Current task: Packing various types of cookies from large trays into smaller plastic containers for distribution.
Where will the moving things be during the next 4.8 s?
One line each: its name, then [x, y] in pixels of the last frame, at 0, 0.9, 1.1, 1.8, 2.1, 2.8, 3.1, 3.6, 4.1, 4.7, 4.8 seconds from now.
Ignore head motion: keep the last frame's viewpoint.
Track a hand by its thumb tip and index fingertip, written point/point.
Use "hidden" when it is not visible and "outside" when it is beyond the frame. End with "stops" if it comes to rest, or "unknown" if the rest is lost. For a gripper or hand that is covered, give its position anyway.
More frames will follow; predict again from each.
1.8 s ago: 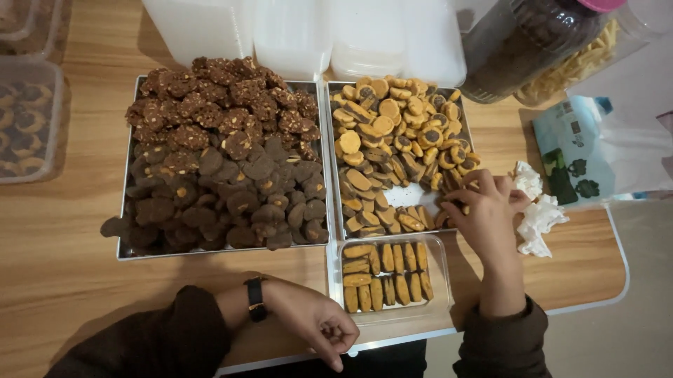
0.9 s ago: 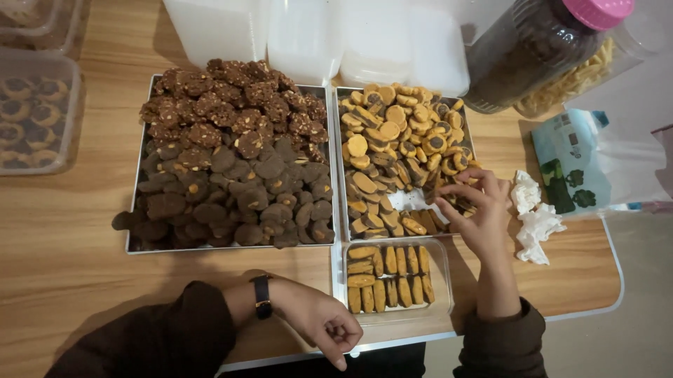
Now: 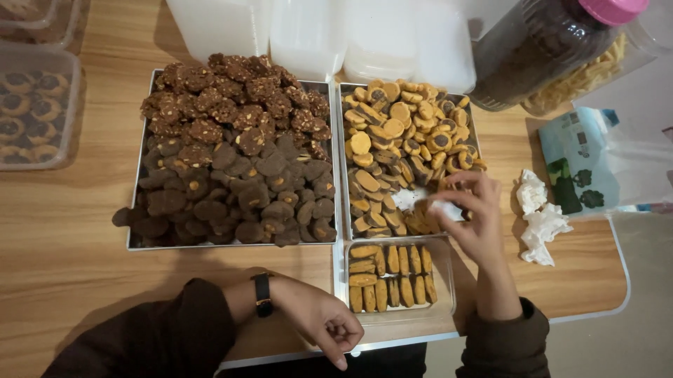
yellow and chocolate cookie: [423, 208] [361, 289] stops
yellow and chocolate cookie: hidden hidden hidden hidden hidden hidden hidden [479, 204] [471, 199] [431, 249] [410, 282]
right hand: [430, 213]/[434, 200] [373, 295]/[363, 291] [373, 299]/[361, 298] [379, 289]/[362, 290] [378, 291]/[366, 295] [468, 204]/[471, 189] [480, 202]/[486, 197] [467, 205]/[477, 199] [475, 196]/[481, 196] [442, 251]/[443, 243] [422, 290]/[419, 273]

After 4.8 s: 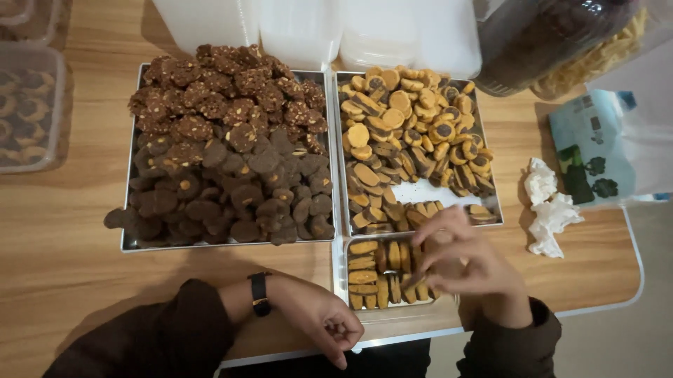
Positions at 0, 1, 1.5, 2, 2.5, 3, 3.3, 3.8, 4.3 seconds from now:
yellow and chocolate cookie: [411, 281] [388, 308] [385, 303] [385, 301] [375, 306] [367, 304] stops
right hand: [423, 289]/[420, 272] [393, 305]/[397, 298] [394, 302]/[394, 295] [394, 303]/[393, 293] [386, 309]/[389, 298] [377, 306]/[386, 298] [376, 308]/[385, 299] [382, 305]/[376, 287] [379, 303]/[372, 288]

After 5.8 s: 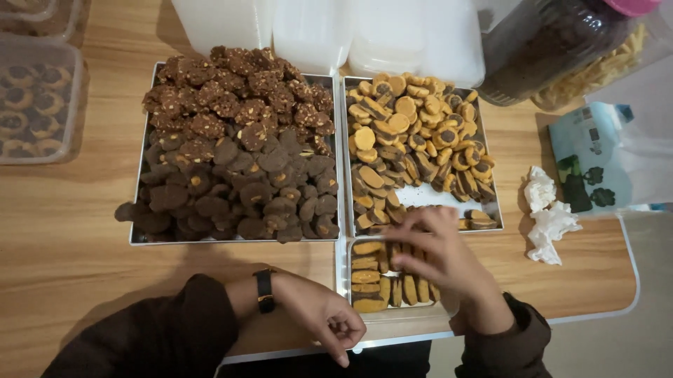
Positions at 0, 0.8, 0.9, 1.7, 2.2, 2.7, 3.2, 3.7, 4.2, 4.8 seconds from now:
yellow and chocolate cookie: hidden hidden hidden [429, 165] [431, 175] [409, 228] [394, 251] [391, 249] stops
right hand: [392, 260]/[383, 234] [416, 182]/[432, 155] [417, 182]/[432, 157] [439, 171]/[444, 163] [429, 171]/[437, 160] [409, 239]/[409, 225] [397, 263]/[400, 249] [392, 259]/[391, 247] [388, 257]/[389, 248] [385, 257]/[386, 248]

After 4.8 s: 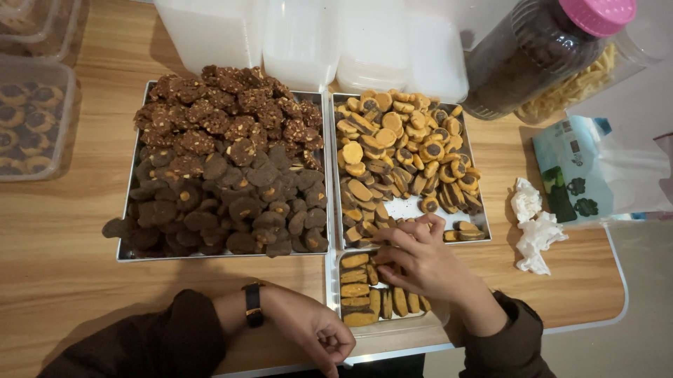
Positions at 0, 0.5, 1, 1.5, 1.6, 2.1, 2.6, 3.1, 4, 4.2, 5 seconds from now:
yellow and chocolate cookie: hidden hidden hidden hidden hidden hidden hidden hidden [418, 182] [417, 180] [410, 258]
right hand: [376, 271]/[377, 262] [383, 275]/[381, 258] [386, 272]/[383, 257] [386, 275]/[385, 262] [385, 275]/[386, 262] [387, 277]/[383, 259] [419, 207]/[424, 191] [399, 196]/[409, 185] [409, 187]/[417, 179] [405, 185]/[415, 178] [414, 268]/[415, 258]

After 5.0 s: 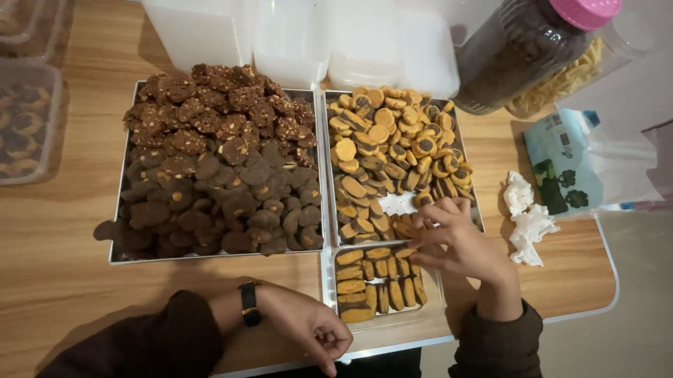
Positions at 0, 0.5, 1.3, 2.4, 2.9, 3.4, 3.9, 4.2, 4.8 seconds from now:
right hand: [408, 263]/[410, 253] [406, 261]/[411, 252] [405, 261]/[405, 252] [412, 242]/[413, 228] [409, 190]/[416, 181] [415, 188]/[415, 181] [416, 202]/[419, 193] [423, 205]/[427, 199] [433, 211]/[431, 193]

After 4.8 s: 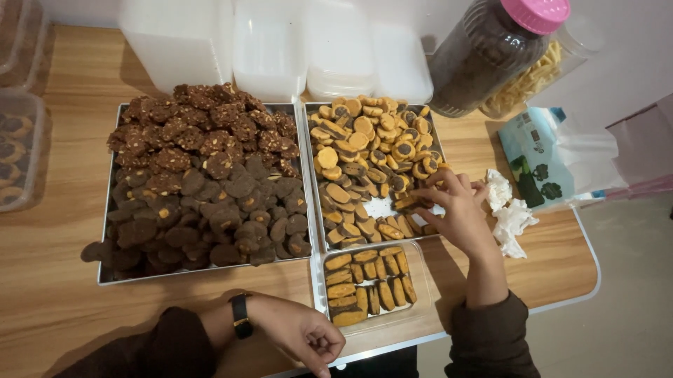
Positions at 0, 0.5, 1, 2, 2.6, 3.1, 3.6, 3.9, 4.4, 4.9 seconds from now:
yellow and chocolate cookie: [406, 202] [406, 207] [409, 206] [384, 248] [365, 271] stops
right hand: [416, 212]/[412, 195] [410, 220]/[410, 199] [408, 216]/[415, 204] [381, 261]/[379, 246] [369, 278]/[361, 257] [365, 280]/[370, 264] [381, 270]/[377, 250] [386, 262]/[377, 246] [378, 282]/[372, 261] [369, 284]/[361, 272]

